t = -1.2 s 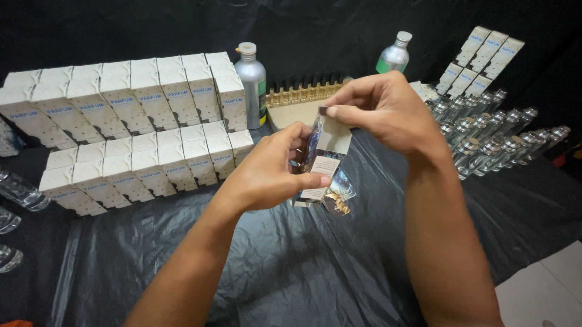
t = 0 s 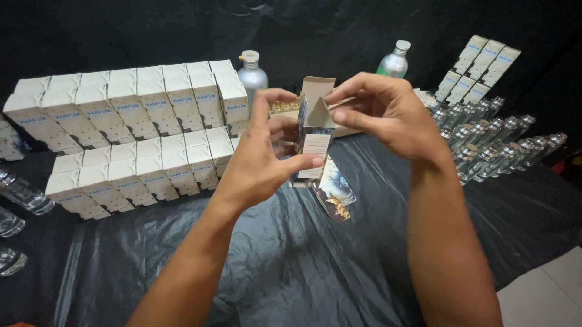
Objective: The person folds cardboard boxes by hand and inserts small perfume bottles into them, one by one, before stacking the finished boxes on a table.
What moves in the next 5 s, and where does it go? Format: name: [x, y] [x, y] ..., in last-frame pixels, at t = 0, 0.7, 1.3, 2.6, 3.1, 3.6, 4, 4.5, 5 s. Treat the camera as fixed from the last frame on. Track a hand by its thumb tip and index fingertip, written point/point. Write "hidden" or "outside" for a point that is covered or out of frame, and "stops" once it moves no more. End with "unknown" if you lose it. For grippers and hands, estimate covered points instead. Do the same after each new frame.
small printed cardboard perfume box: [314, 138] [317, 145] [310, 148] [324, 147] [331, 141] [328, 146] [325, 150] [280, 179] [262, 196]
small amber perfume bottle with black cap: hidden hidden hidden hidden [341, 98] [337, 103] [345, 56] [283, 150] hidden
left hand: [324, 162]/[296, 105] [328, 161]/[319, 125] [322, 156]/[301, 117] [327, 159]/[322, 134] [335, 153]/[323, 135] [332, 157]/[322, 140] [328, 163]/[318, 144] [283, 198]/[272, 174] [268, 212]/[256, 190]
right hand: [333, 118]/[330, 102] [351, 73]/[334, 69] [327, 113]/[323, 105] [347, 89]/[352, 70] [345, 93]/[342, 86] [339, 99]/[336, 92] [353, 44]/[351, 39] [290, 141]/[286, 128] [258, 190]/[258, 187]

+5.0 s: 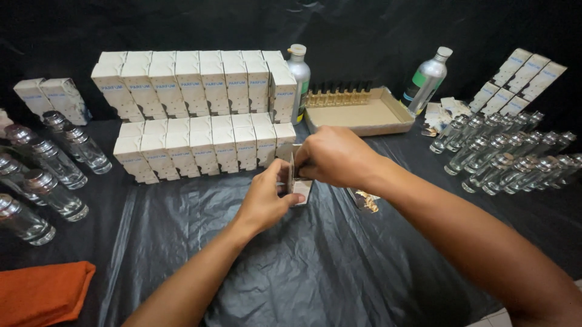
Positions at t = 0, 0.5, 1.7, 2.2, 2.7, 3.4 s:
small printed cardboard perfume box: [299, 182] [300, 183] [302, 179] [299, 180] [299, 174] [253, 113]
left hand: [304, 197]/[294, 175] [305, 198]/[296, 172] [303, 185]/[303, 166] [301, 185]/[293, 167] [303, 188]/[295, 165] [257, 120]/[248, 88]
right hand: [298, 174]/[298, 172] [300, 179]/[300, 177] [321, 146]/[313, 129] [303, 169]/[304, 166] [307, 174]/[303, 170] [303, 114]/[300, 94]

